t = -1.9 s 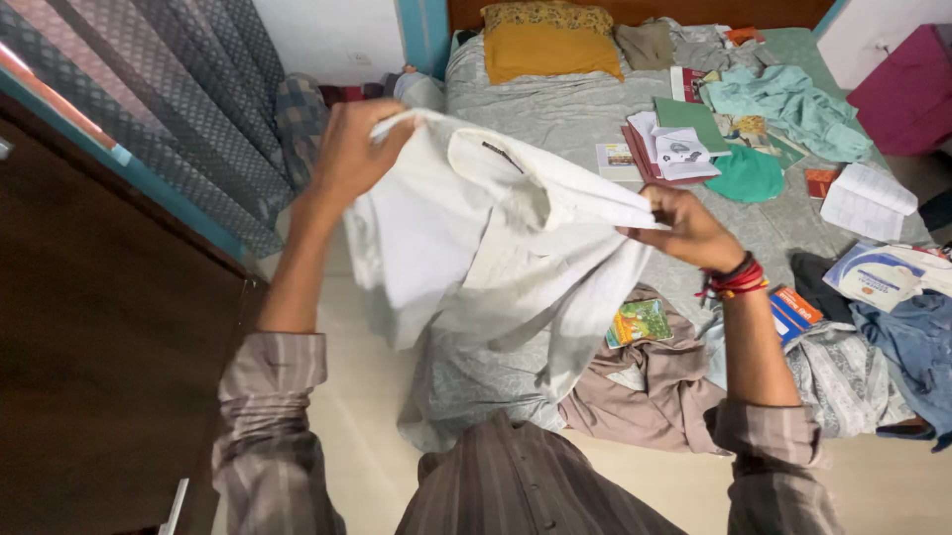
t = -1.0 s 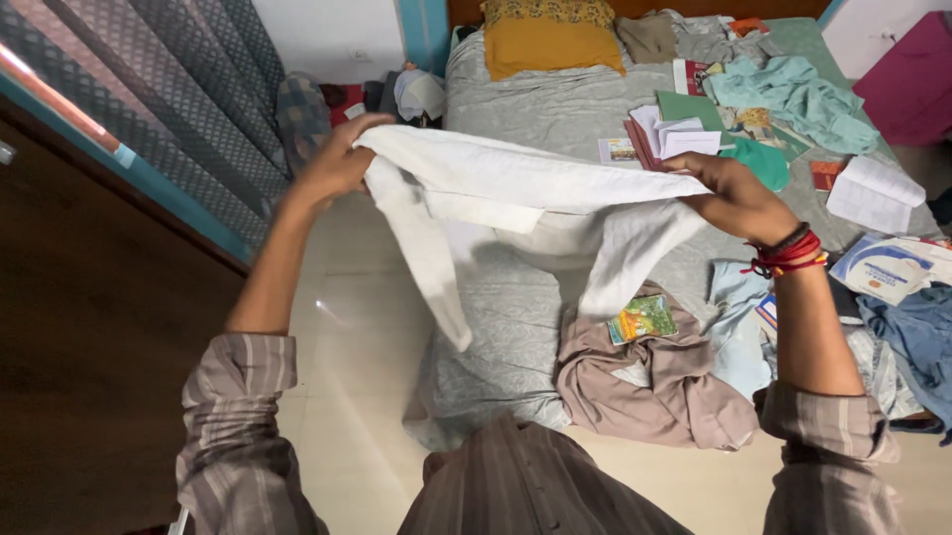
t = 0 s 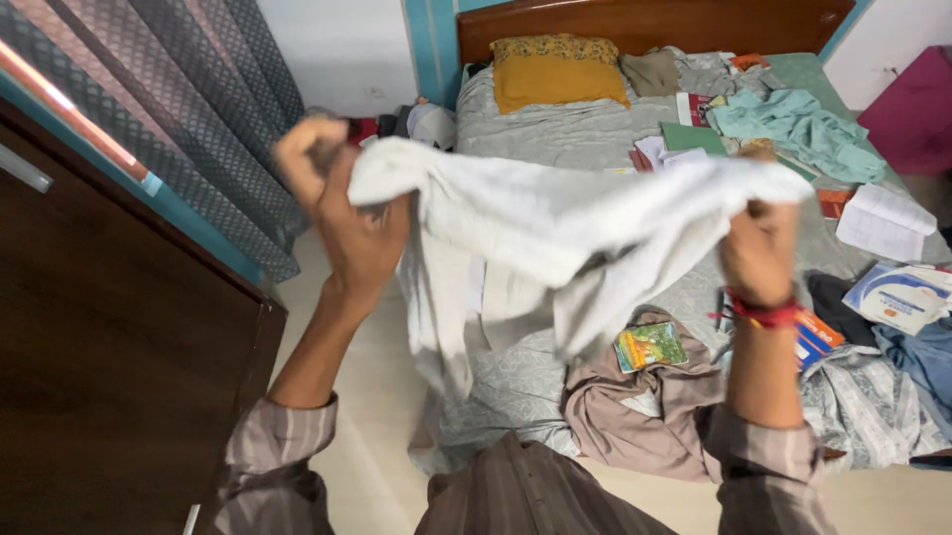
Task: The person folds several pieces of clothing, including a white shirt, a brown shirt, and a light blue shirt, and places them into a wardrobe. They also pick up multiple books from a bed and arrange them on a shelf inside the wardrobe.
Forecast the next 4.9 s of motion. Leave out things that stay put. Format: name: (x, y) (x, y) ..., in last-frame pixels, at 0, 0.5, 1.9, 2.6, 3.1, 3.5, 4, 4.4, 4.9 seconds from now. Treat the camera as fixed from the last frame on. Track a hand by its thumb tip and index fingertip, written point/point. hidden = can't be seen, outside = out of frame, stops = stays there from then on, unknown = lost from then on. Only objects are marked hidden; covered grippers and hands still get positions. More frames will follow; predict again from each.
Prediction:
white shirt: (543, 238) (517, 220) (534, 240) (527, 299) (515, 281) (512, 275) (534, 299) (517, 271) (510, 283)
left hand: (397, 186)/(378, 175) (450, 150)/(433, 138) (507, 220)/(504, 177) (482, 231)/(486, 220) (496, 267)/(485, 207) (476, 241)/(471, 209) (516, 312)/(516, 265) (481, 247)/(494, 235) (484, 265)/(448, 208)
right hand: (715, 198)/(719, 177) (597, 147)/(612, 136) (575, 230)/(583, 193) (547, 249)/(539, 241) (532, 288)/(557, 214) (537, 269)/(561, 249) (569, 221)/(585, 213) (539, 301)/(541, 263) (532, 301)/(594, 208)

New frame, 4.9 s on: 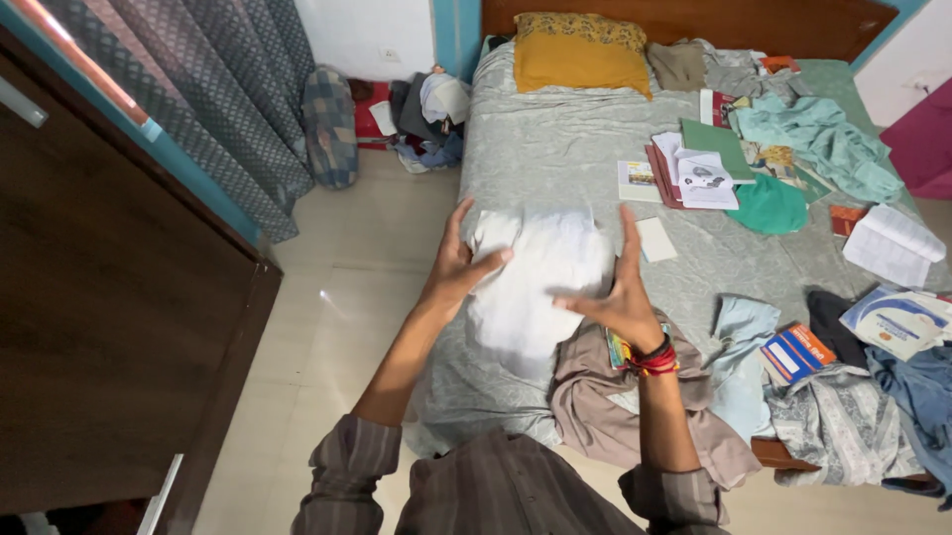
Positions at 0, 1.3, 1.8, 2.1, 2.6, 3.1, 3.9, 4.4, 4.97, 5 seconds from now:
white shirt: (535, 282) (462, 308) (312, 451) outside outside outside outside outside outside outside
left hand: (510, 262)/(475, 201) (449, 284)/(473, 262) (270, 458)/(289, 424) outside outside outside outside outside outside outside
right hand: (557, 302)/(628, 211) (474, 285)/(485, 247) (350, 402)/(332, 401) (255, 474)/(242, 480) outside outside outside outside outside outside

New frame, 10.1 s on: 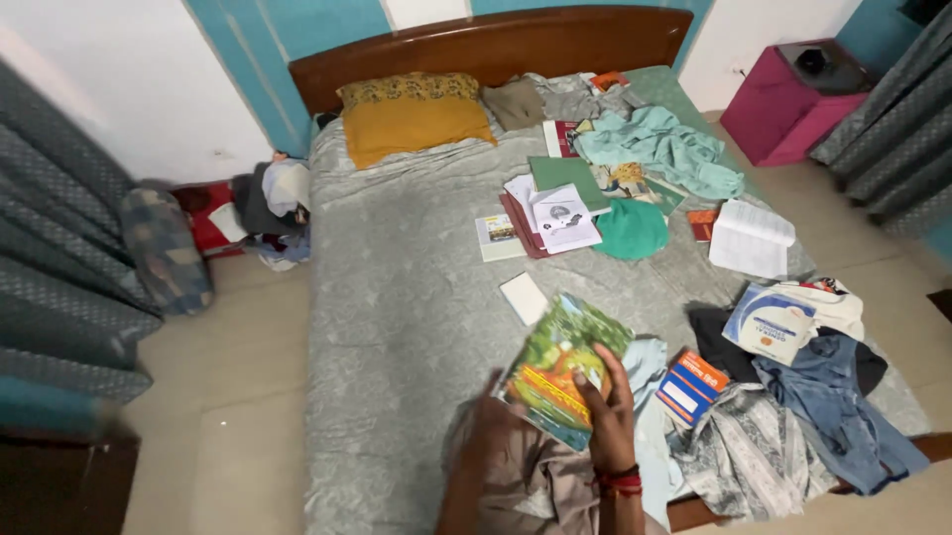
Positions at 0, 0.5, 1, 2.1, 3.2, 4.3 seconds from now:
green illustrated book: (565, 372) (488, 435) outside hidden hidden hidden
left hand: (513, 394)/(509, 362) (453, 451)/(432, 394) outside unknown
right hand: (579, 376)/(596, 345) (536, 444)/(504, 387) outside unknown

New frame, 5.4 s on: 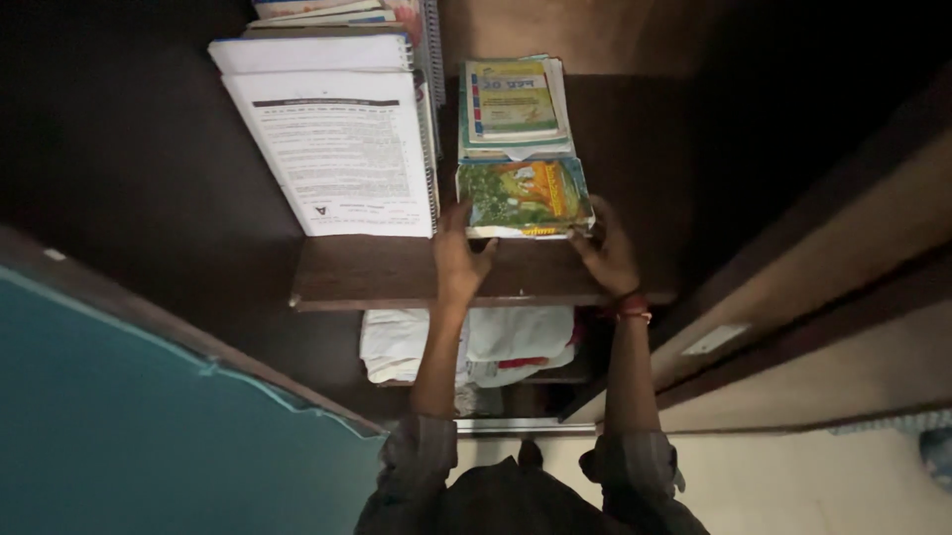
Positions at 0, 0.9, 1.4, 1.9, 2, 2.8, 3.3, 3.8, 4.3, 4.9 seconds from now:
green illustrated book: (524, 196) (595, 354) hidden hidden hidden hidden hidden hidden hidden hidden
left hand: (495, 239)/(469, 198) outside unknown
right hand: (571, 234)/(590, 199) outside unknown

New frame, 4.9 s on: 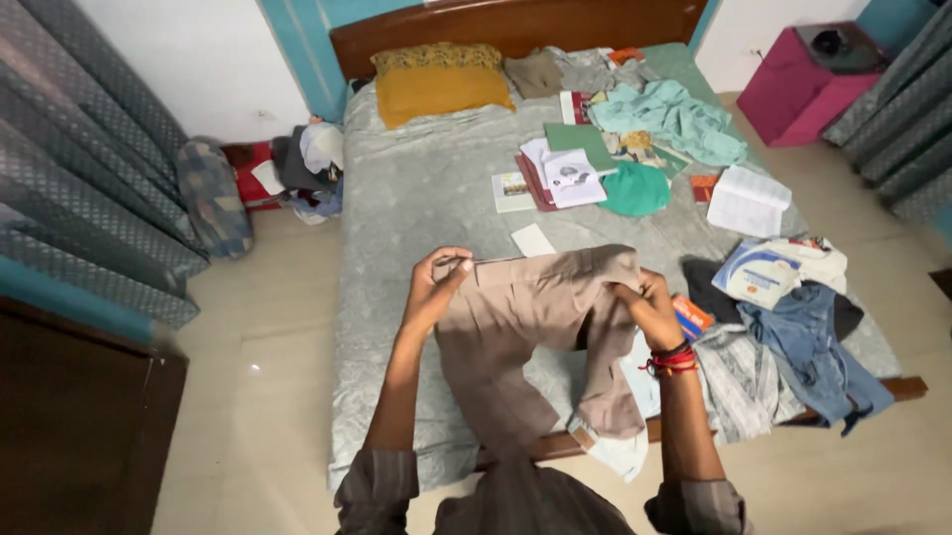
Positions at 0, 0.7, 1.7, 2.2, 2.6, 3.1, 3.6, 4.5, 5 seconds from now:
light brown trousers: (535, 327) (573, 338) (561, 338) (594, 320) (601, 283) (535, 274) (506, 339) (526, 303) (546, 336)
left hand: (471, 260)/(469, 249) (447, 282)/(442, 272) (542, 242)/(535, 207) (523, 286)/(507, 200) (504, 208)/(495, 179) (447, 242)/(453, 224) (442, 280)/(448, 270) (439, 269)/(412, 210) (426, 269)/(410, 248)
right hand: (615, 286)/(605, 277) (674, 244)/(673, 240) (549, 256)/(558, 203) (649, 218)/(632, 196) (725, 184)/(687, 130) (585, 251)/(565, 232) (551, 282)/(544, 243) (568, 250)/(562, 186) (593, 219)/(597, 194)

